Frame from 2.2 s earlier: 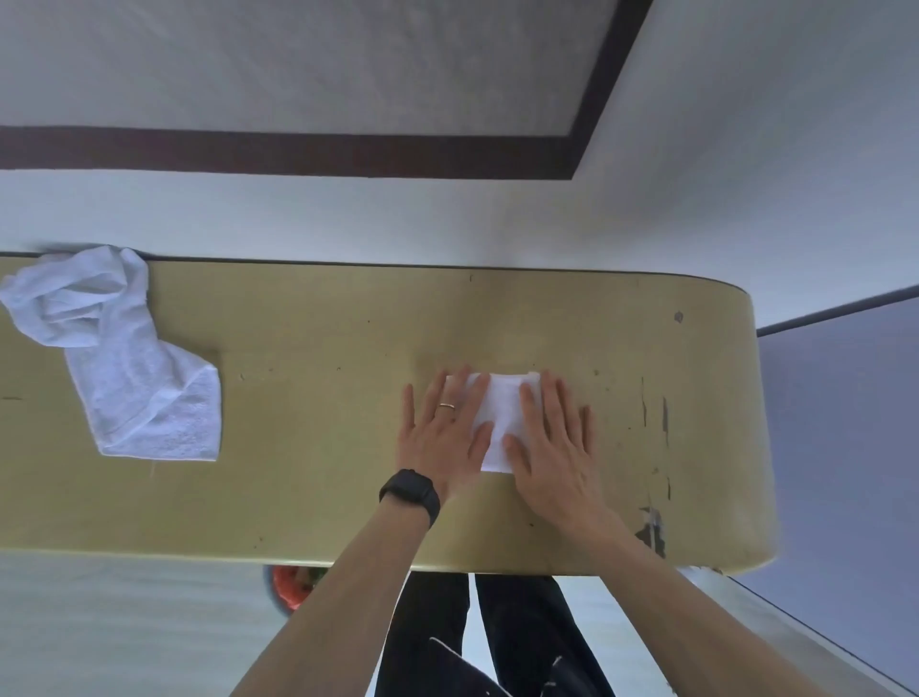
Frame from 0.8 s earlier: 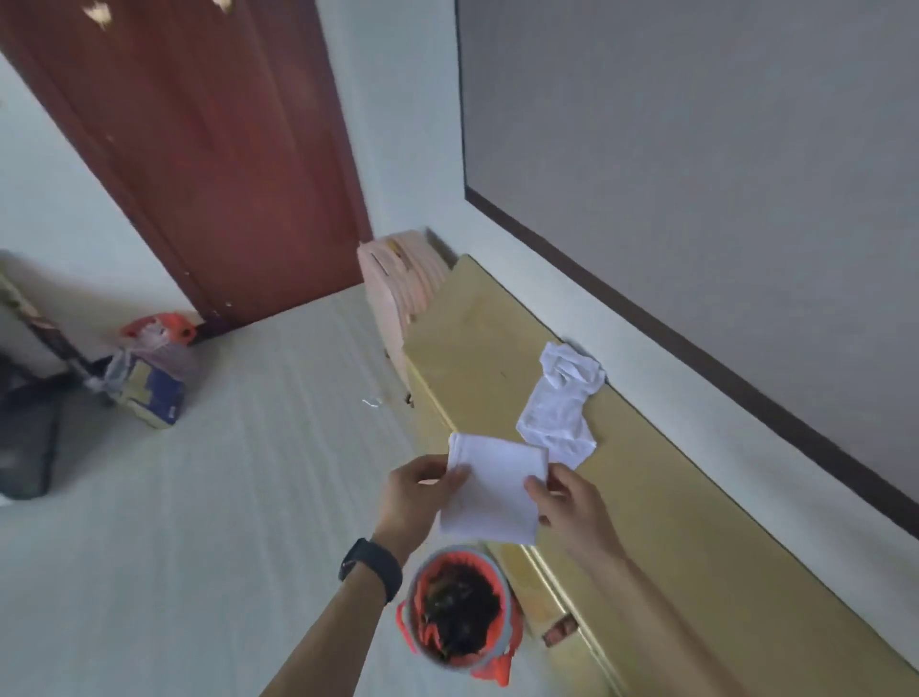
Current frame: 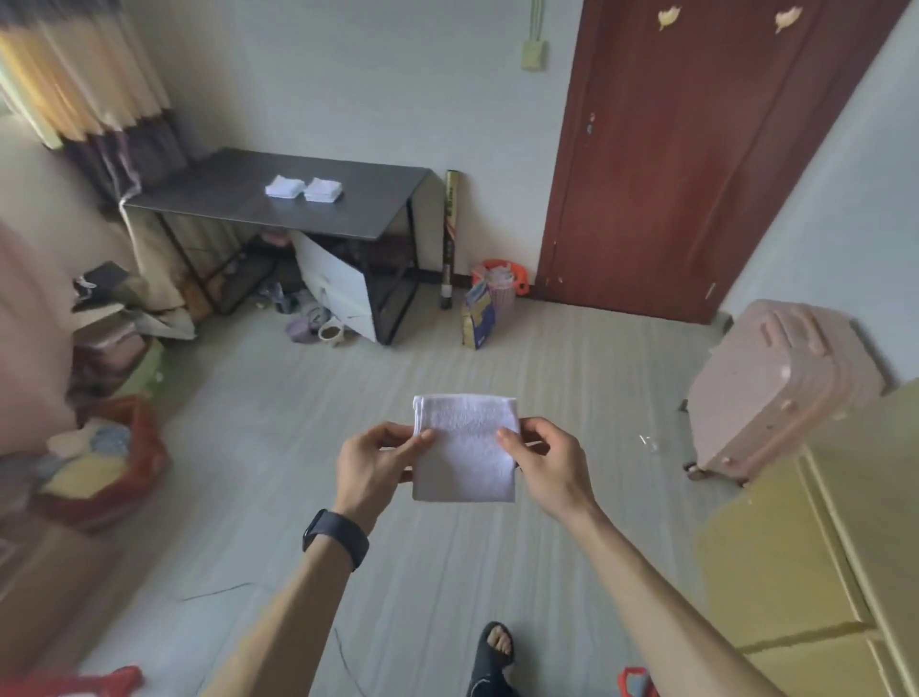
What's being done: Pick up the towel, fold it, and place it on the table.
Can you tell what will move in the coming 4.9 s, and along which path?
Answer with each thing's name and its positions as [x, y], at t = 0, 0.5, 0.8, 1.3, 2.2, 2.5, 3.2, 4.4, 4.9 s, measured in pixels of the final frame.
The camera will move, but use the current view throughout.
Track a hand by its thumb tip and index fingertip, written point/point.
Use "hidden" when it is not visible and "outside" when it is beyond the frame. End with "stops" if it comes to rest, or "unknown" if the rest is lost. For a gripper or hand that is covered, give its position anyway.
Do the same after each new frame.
white towel: [465, 448] [358, 298] [327, 250] [295, 184] [277, 161] [277, 169] [279, 177] hidden hidden
left hand: [433, 433]/[423, 446] [329, 292]/[329, 300] [302, 241]/[305, 247] [275, 176]/[278, 179] [266, 155]/[265, 160] [268, 165]/[267, 169] [274, 179]/[274, 171] [301, 128]/[319, 118] [340, 137]/[359, 127]
right hand: [501, 431]/[505, 439] [379, 281]/[384, 290] [343, 235]/[348, 243] [310, 181]/[313, 184] [290, 155]/[292, 158] [289, 163]/[291, 166] [283, 175]/[292, 172] [288, 135]/[299, 131] [307, 152]/[317, 146]

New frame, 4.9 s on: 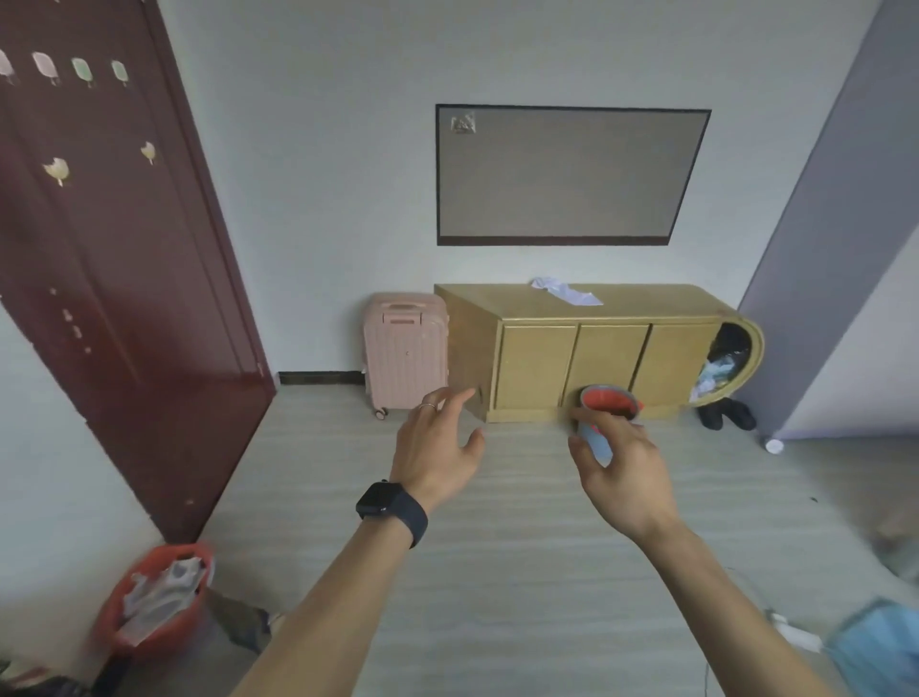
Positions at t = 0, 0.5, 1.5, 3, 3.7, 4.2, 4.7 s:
white towel: [547, 285] [547, 285] [547, 285] [606, 248] [581, 243] [557, 250] [548, 262]
white towel: [577, 297] [577, 297] [577, 297] [587, 279] [614, 289] stops
left hand: [478, 428]/[469, 387] [495, 350]/[492, 331] [570, 285]/[567, 281] [562, 305]/[553, 298] [569, 259]/[558, 256] [541, 245]/[539, 246] [528, 254]/[528, 258]
right hand: [574, 442]/[571, 415] [572, 366]/[573, 352] [609, 283]/[607, 281] [613, 254]/[617, 256] [583, 240]/[582, 238] [572, 238]/[570, 238] [571, 260]/[568, 258]

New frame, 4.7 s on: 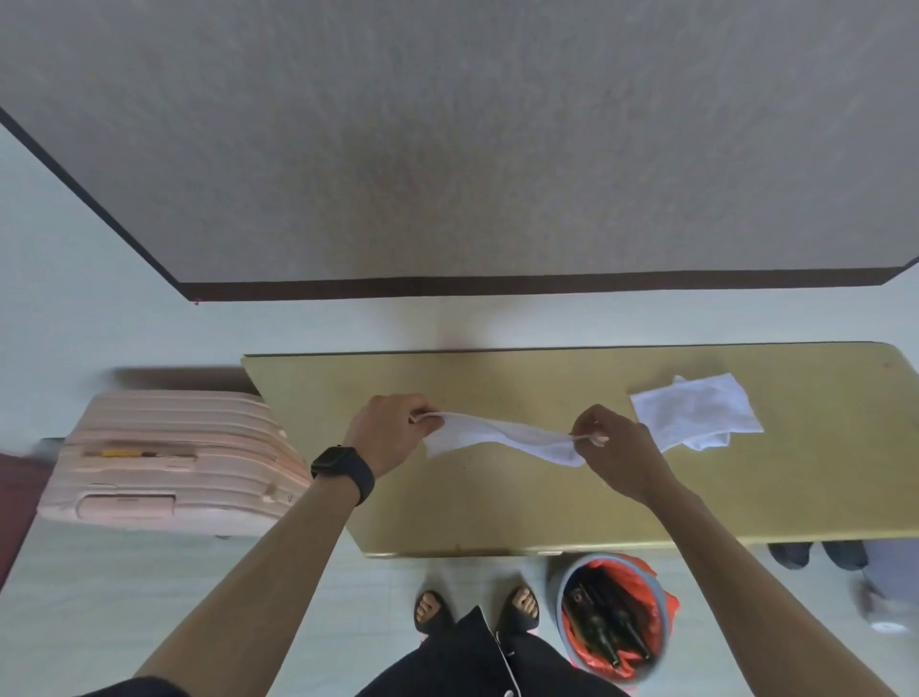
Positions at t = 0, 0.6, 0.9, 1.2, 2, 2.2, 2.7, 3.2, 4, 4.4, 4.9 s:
white towel: [505, 437] [501, 477] [494, 422] [492, 414] [490, 424] [490, 428] [489, 426] [499, 426] [500, 432] [497, 433] [500, 456]
left hand: [439, 414]/[439, 415] [440, 422]/[432, 426] [441, 381]/[440, 385] [442, 399]/[442, 403] [437, 452]/[430, 452] [434, 458]/[425, 455] [456, 472]/[451, 456] [473, 465]/[472, 463] [482, 484]/[482, 447] [487, 510]/[486, 476] [455, 522]/[477, 516]
right hand: [585, 441]/[573, 437] [585, 426]/[577, 425] [566, 377]/[566, 385] [560, 404]/[556, 411] [557, 451]/[555, 456] [557, 457]/[556, 457] [534, 469]/[539, 453] [527, 483]/[528, 470] [522, 494]/[526, 460] [511, 517]/[519, 478] [534, 530]/[523, 516]

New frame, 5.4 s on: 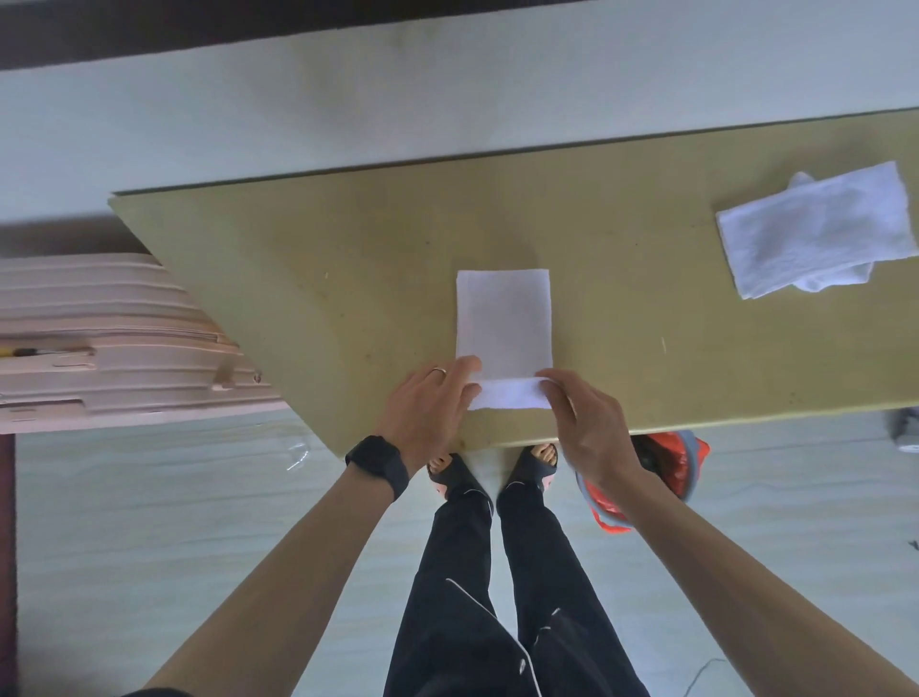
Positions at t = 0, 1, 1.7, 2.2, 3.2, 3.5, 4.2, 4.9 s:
white towel: [504, 339] [508, 313] [510, 311] [511, 307] [506, 302] [509, 303] [374, 475] hidden
left hand: [470, 382]/[473, 368] [460, 270]/[465, 270] [454, 282]/[454, 285] [456, 276]/[476, 255] [482, 289]/[448, 296] [476, 299]/[470, 305] [311, 518]/[313, 486] unknown
right hand: [554, 385]/[541, 376] [546, 266]/[537, 265] [550, 264]/[545, 265] [550, 268]/[553, 266] [525, 282]/[556, 277] [535, 291]/[537, 289] [397, 393]/[410, 409] unknown

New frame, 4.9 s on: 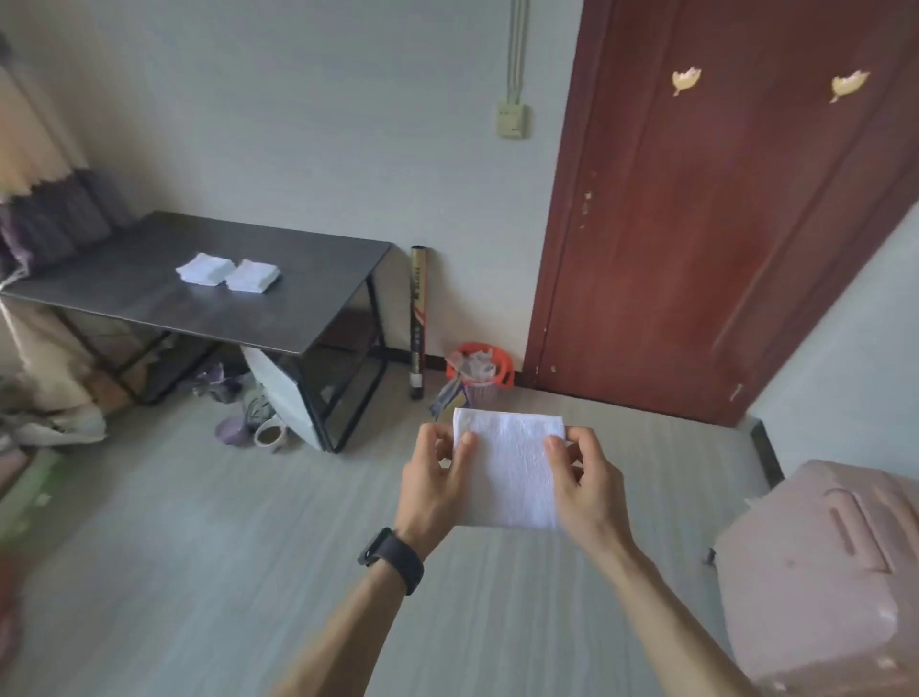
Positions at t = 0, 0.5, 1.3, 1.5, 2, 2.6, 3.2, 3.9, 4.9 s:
white towel: [508, 469] [245, 347] [150, 258] [130, 244] [149, 215] [176, 224] [185, 236] [192, 242] [168, 228]
left hand: [471, 434]/[460, 452] [230, 350]/[228, 365] [145, 279]/[140, 288] [130, 266]/[124, 273] [152, 231]/[148, 239] [180, 240]/[174, 245] [194, 252]/[188, 256] [201, 265]/[206, 256] [203, 263]/[220, 256]
right hand: [548, 440]/[552, 455] [297, 338]/[300, 348] [192, 264]/[194, 271] [171, 252]/[174, 260] [187, 228]/[189, 236] [208, 240]/[209, 248] [221, 256]/[224, 263] [211, 267]/[227, 266] [208, 269]/[222, 268]

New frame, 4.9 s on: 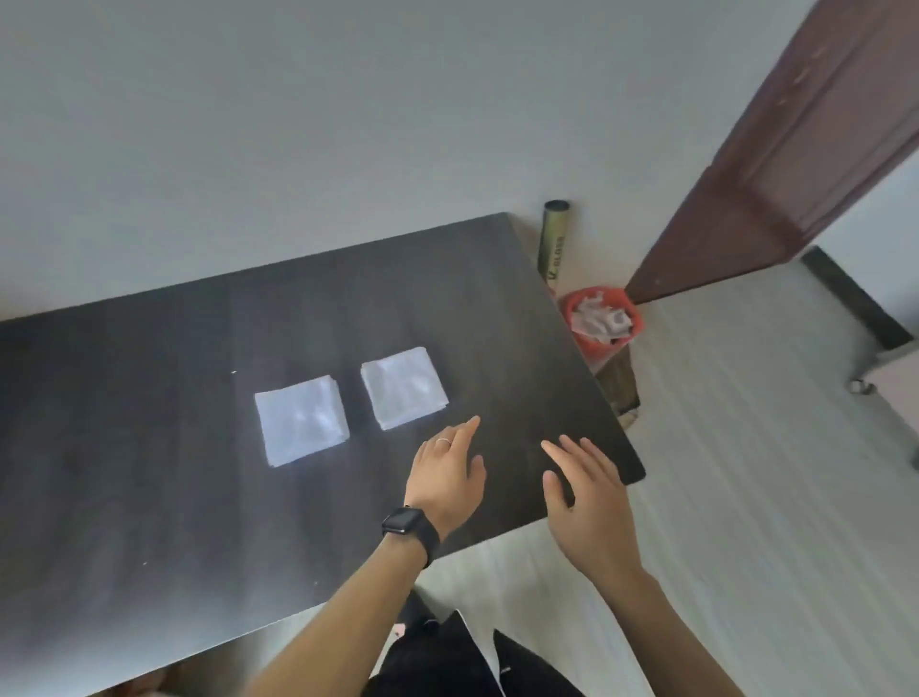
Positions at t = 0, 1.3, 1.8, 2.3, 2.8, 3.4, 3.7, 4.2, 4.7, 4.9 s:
left hand: [475, 453]/[472, 414] outside outside outside outside outside outside outside outside outside
right hand: [548, 472]/[544, 447] outside outside outside outside outside outside outside outside outside

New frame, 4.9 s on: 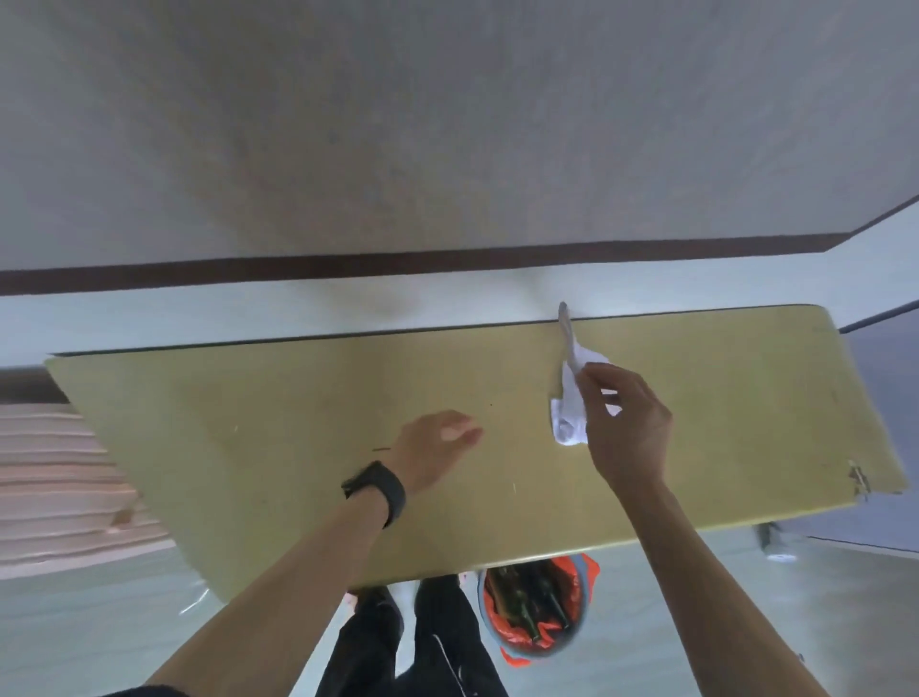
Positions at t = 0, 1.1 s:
white towel: [577, 359] [322, 444]
left hand: [482, 429]/[476, 421] [293, 427]/[308, 434]
right hand: [588, 382]/[583, 378] [322, 451]/[313, 440]

